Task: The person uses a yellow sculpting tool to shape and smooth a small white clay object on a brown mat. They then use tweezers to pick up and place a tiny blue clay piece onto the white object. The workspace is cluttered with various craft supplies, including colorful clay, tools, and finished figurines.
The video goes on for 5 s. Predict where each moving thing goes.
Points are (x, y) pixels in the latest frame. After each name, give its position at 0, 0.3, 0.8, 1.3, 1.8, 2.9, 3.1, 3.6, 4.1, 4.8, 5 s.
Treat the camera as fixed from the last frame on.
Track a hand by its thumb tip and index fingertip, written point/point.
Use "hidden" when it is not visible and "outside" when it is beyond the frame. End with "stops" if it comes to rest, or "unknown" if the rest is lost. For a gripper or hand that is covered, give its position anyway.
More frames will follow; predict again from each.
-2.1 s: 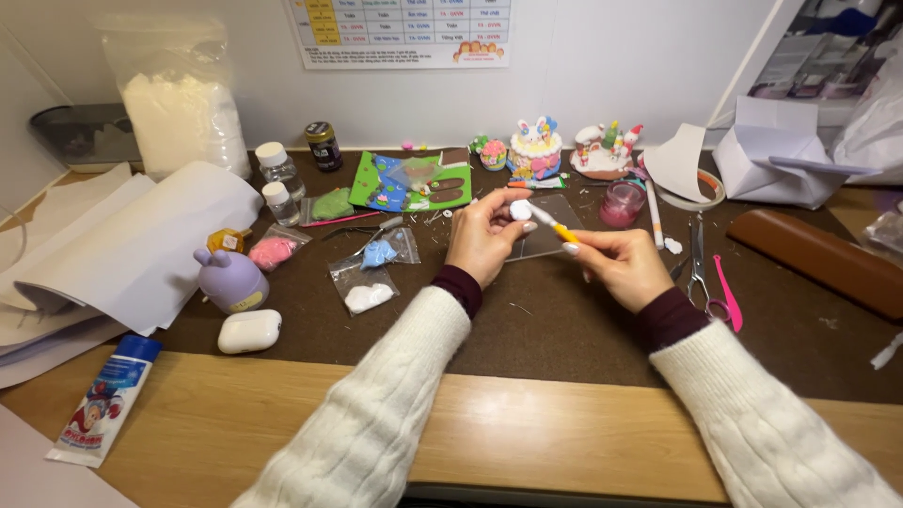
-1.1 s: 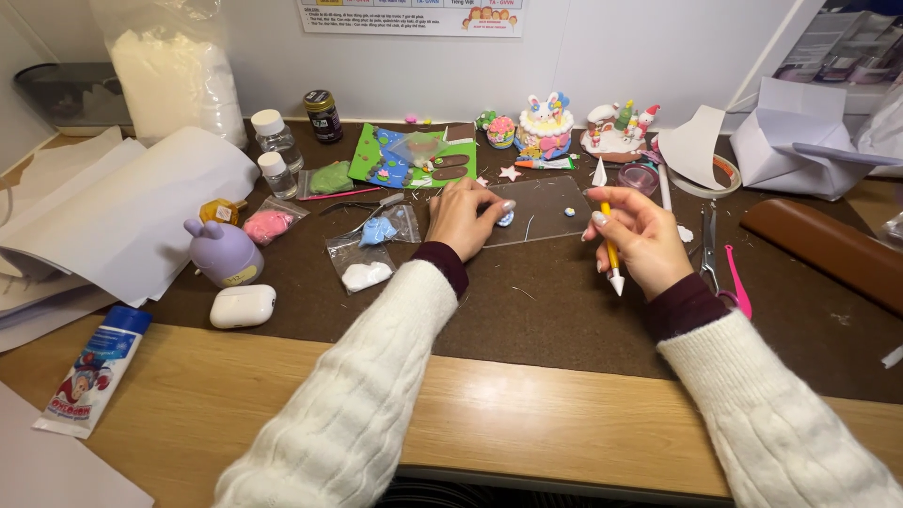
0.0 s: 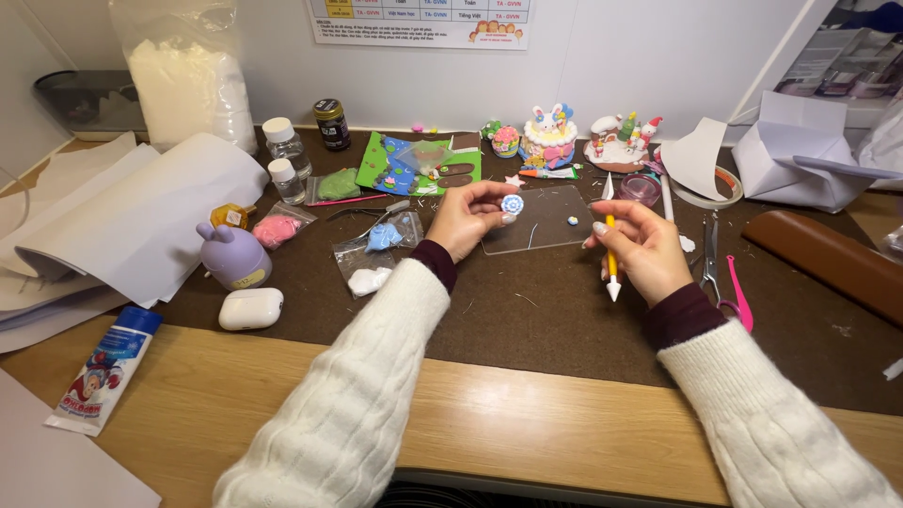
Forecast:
yellow sculpting tool: (611, 238) (609, 240) (612, 242) (586, 245) (591, 243) stops
left hand: (514, 217)/(516, 187) (517, 215)/(523, 183) (509, 221)/(515, 190) (515, 252)/(516, 219) (532, 262)/(519, 232) (565, 251)/(522, 220) (583, 256)/(533, 222) (566, 250)/(518, 213) (574, 250)/(530, 218) (557, 242)/(513, 205) (578, 253)/(536, 217)
right hand: (599, 231)/(594, 208) (594, 235)/(592, 211) (594, 240)/(591, 215) (587, 256)/(578, 232) (595, 256)/(586, 236) stops

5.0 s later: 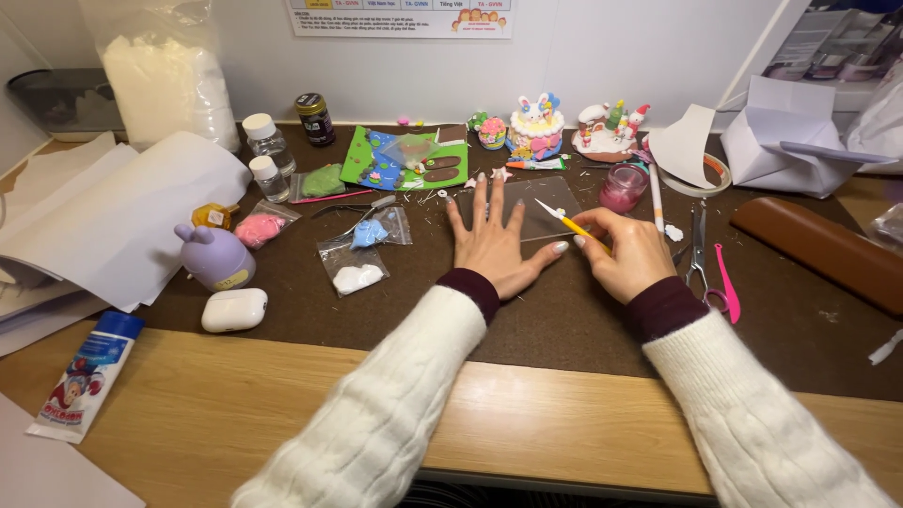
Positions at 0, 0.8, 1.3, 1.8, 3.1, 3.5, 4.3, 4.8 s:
yellow sculpting tool: (581, 231) (581, 231) (581, 231) (582, 232) (562, 249) (555, 249) (563, 242) (571, 235)
left hand: (564, 244)/(522, 208) (556, 245)/(515, 205) (561, 244)/(524, 202) (565, 253)/(530, 213) (466, 202)/(460, 178) (465, 203)/(455, 173) (464, 203)/(455, 177) (466, 204)/(458, 181)
right hand: (583, 241)/(575, 225) (584, 241)/(576, 225) (586, 243)/(577, 227) (586, 243)/(577, 228) (571, 255)/(562, 244) (565, 257)/(554, 244) (576, 248)/(568, 239) (583, 244)/(582, 236)

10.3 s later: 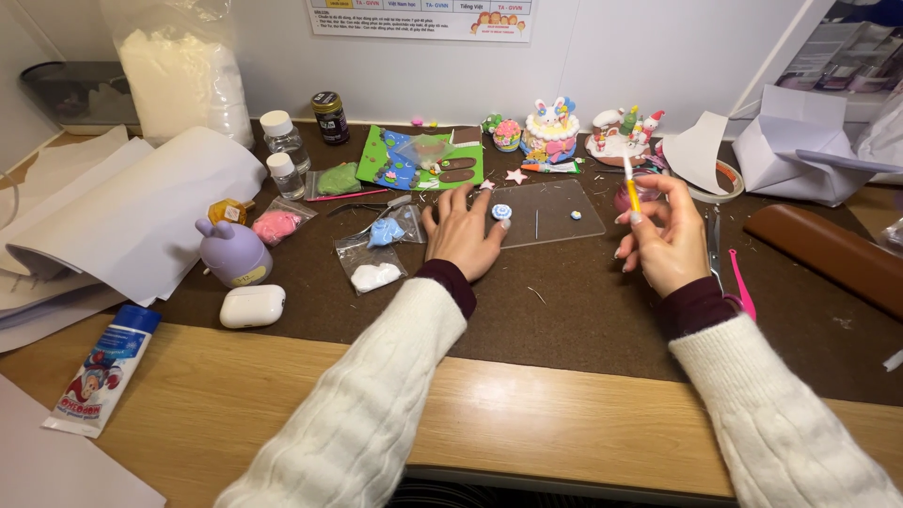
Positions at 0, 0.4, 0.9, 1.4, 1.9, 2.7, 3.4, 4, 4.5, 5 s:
yellow sculpting tool: (636, 209) (627, 205) (616, 140) (616, 182) (612, 192) (602, 201) (592, 204) (598, 202) (607, 197) (614, 193)
round white clay piece with blue pattern: (501, 212) (512, 214) (516, 191) (522, 199) stops
left hand: (505, 225)/(487, 193) (509, 223)/(506, 211) (511, 201)/(513, 172) (516, 186)/(527, 199) (527, 188)/(530, 190) (516, 182)/(527, 191) (517, 187)/(525, 191) (522, 188)/(533, 196) stops
right hand: (637, 215)/(641, 181) (631, 214)/(619, 195) (622, 158)/(610, 128) (602, 178)/(601, 184) (603, 183)/(598, 181) (588, 189)/(585, 192) (583, 194)/(585, 199) (589, 193)/(583, 194) (595, 191)/(592, 189) (608, 185)/(604, 185)

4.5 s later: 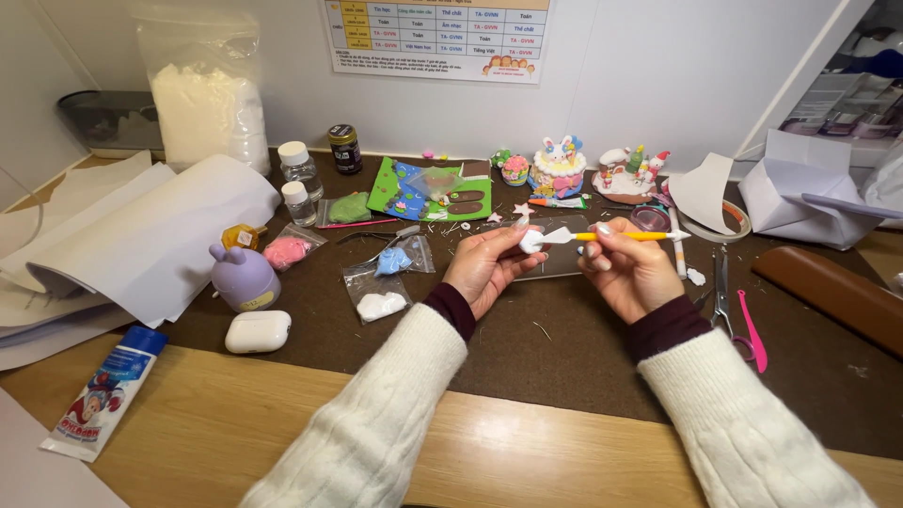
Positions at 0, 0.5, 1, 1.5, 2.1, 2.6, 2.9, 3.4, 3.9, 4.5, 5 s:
yellow sculpting tool: (614, 236) (621, 232) (610, 237) (624, 232) (627, 230) (633, 230) (633, 231) (626, 236) (609, 257) (612, 253) (620, 255)
round white clay piece with blue pattern: (532, 241) (531, 241) (534, 244) (538, 236) (532, 240) (519, 256) (516, 253) (531, 254) stops
left hand: (528, 221)/(539, 230) (528, 221)/(539, 231) (530, 222)/(542, 231) (536, 239)/(544, 225) (537, 254)/(539, 226) (514, 266)/(531, 239) (515, 263)/(523, 237) (534, 266)/(534, 234) stops
right hand: (602, 229)/(599, 228) (614, 224)/(610, 224) (600, 230)/(595, 229) (616, 223)/(612, 224) (616, 220)/(615, 223) (626, 222)/(624, 226) (623, 222)/(617, 222) (586, 233)/(586, 228) (570, 248)/(567, 248) (574, 243)/(572, 240) (579, 242)/(577, 237)

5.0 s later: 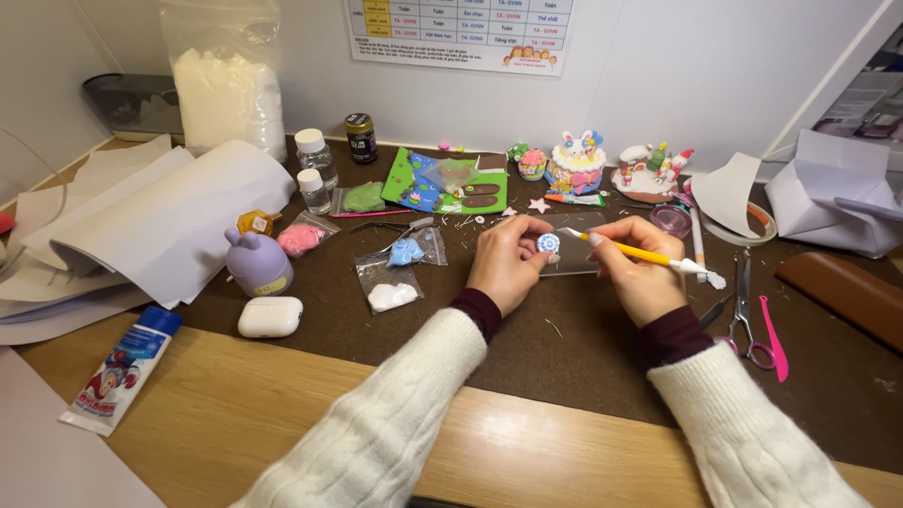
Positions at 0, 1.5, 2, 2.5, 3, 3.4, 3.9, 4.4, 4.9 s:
yellow sculpting tool: (638, 253) (631, 258) (620, 264) (622, 264) (623, 262) (647, 249) (648, 240) (648, 241) (659, 232)
right hand: (595, 238)/(593, 233) (598, 239)/(593, 237) (590, 248)/(585, 250) (595, 245)/(589, 245) (593, 244)/(588, 241) (607, 232)/(607, 220) (604, 234)/(604, 222) (604, 234)/(604, 222) (628, 217)/(619, 211)

